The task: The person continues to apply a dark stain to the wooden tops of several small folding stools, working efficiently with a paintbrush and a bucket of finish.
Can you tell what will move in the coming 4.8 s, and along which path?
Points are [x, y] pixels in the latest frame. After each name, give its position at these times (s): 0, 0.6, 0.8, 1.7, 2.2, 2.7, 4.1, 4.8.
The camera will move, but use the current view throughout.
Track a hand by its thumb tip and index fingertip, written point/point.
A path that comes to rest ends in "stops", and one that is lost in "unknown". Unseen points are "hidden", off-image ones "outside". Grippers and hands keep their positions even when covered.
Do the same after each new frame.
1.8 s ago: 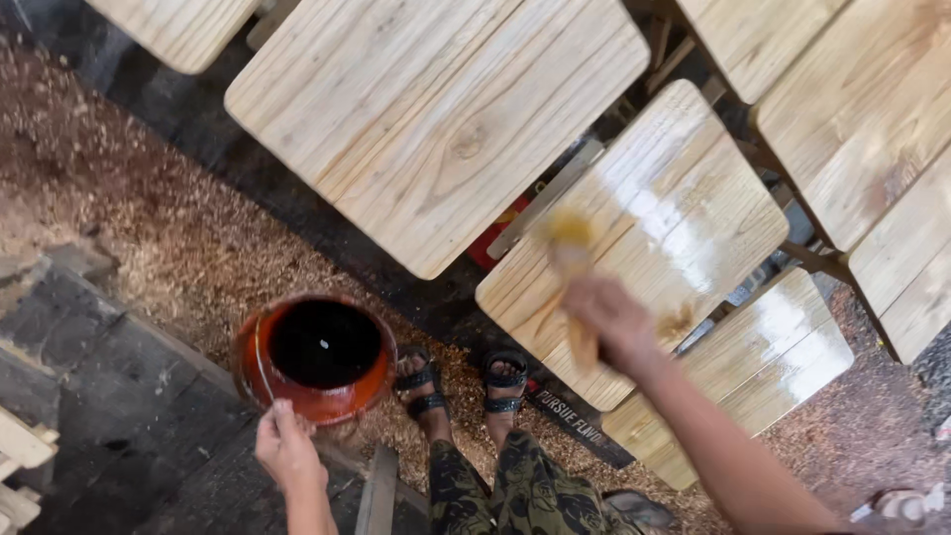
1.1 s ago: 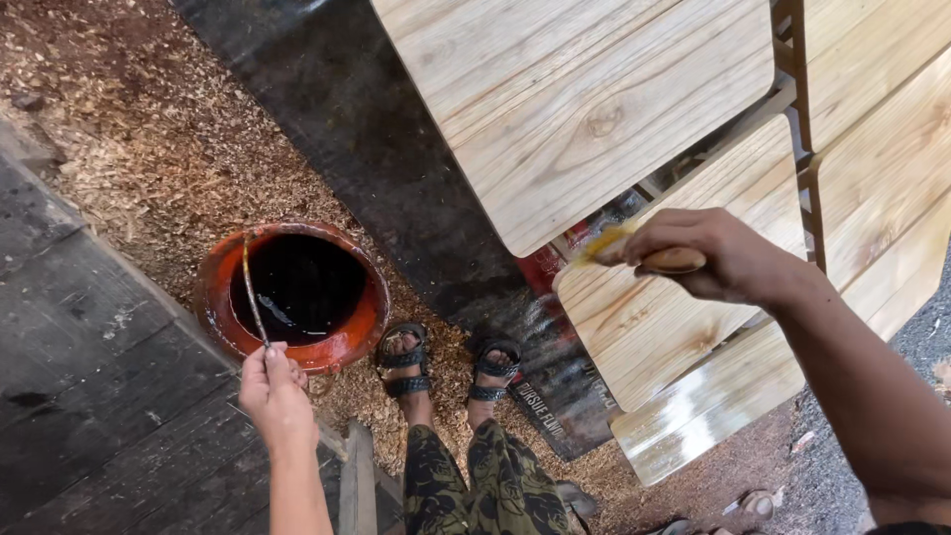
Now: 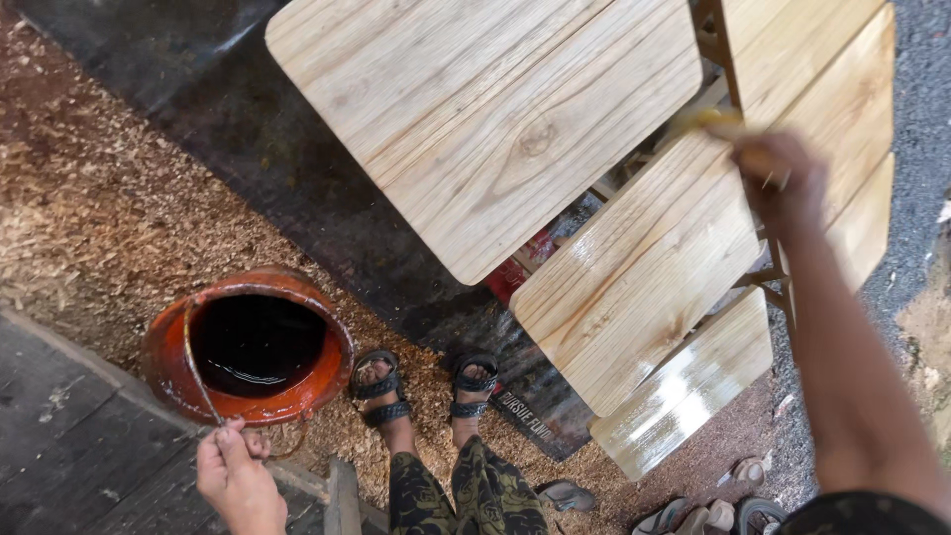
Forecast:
wooden-handled paintbrush: [739, 140] [663, 283] [549, 357] [299, 374] [369, 445] [562, 449] [590, 254] [638, 160]
left hand: [227, 431]/[243, 425] [219, 431]/[233, 421] [235, 425]/[247, 417] [230, 421]/[238, 408] [213, 424]/[223, 411] [204, 433]/[221, 418] [214, 433]/[203, 414] [494, 435]/[453, 428]
right hand: [738, 168]/[732, 160] [667, 296]/[661, 303] [542, 405]/[536, 391] [304, 409]/[296, 389] [363, 488]/[361, 482] [549, 486]/[536, 480] [609, 251]/[604, 243] [647, 150]/[644, 161]

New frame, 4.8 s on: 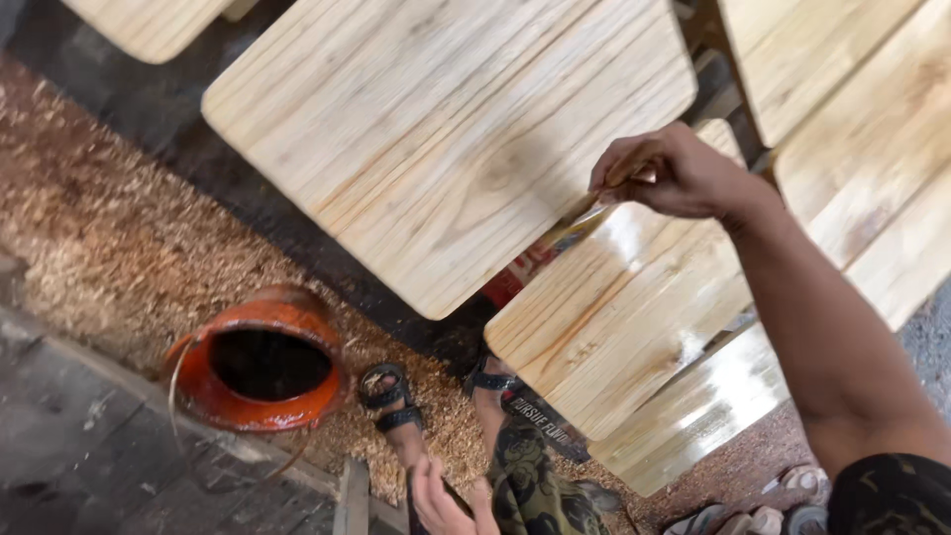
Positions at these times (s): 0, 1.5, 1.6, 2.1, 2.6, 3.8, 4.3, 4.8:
wooden-handled paintbrush: [597, 213] [893, 235] [900, 293] [936, 324] [927, 353] [872, 394] [819, 418] [688, 469]
small wooden folding stool: [624, 290] [584, 349] [582, 350] [578, 345] [573, 344] [558, 313] [563, 290] [543, 252]
left hand: [470, 474]/[434, 462] [635, 216]/[637, 172] [626, 216]/[631, 175] [645, 230]/[612, 177] [633, 226]/[606, 177] [610, 191]/[609, 147] [617, 176]/[624, 136] [610, 120]/[601, 98]
right hand: [607, 202]/[604, 214] [886, 248]/[901, 244] [892, 301]/[899, 299] [937, 338]/[925, 325] [923, 365]/[922, 355] [863, 411]/[881, 407] [813, 435]/[829, 432] [685, 488]/[697, 482]

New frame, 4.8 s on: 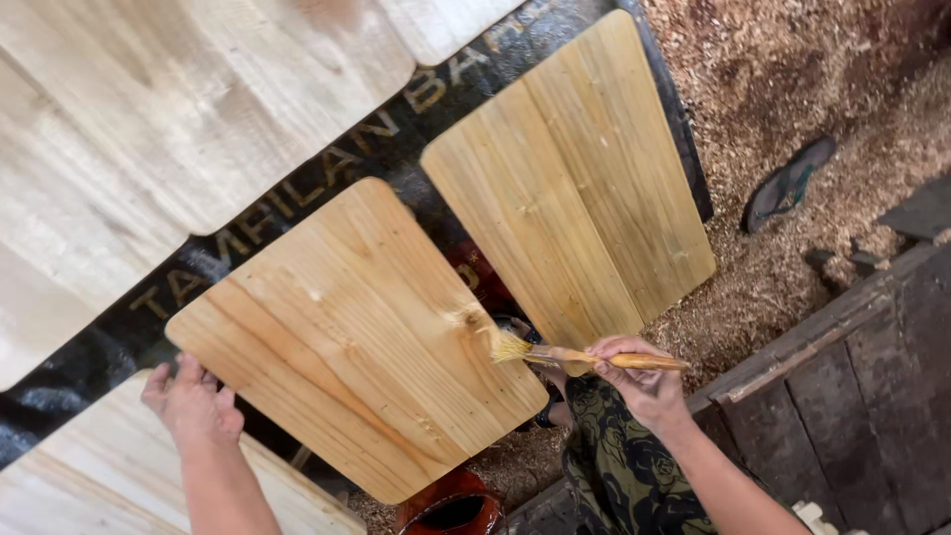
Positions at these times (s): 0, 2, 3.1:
wooden-handled paintbrush: [582, 357] outside outside
small wooden folding stool: [360, 339] [385, 302] [385, 302]
left hand: [186, 357]/[166, 368] outside outside
right hand: [602, 373]/[600, 359] outside outside

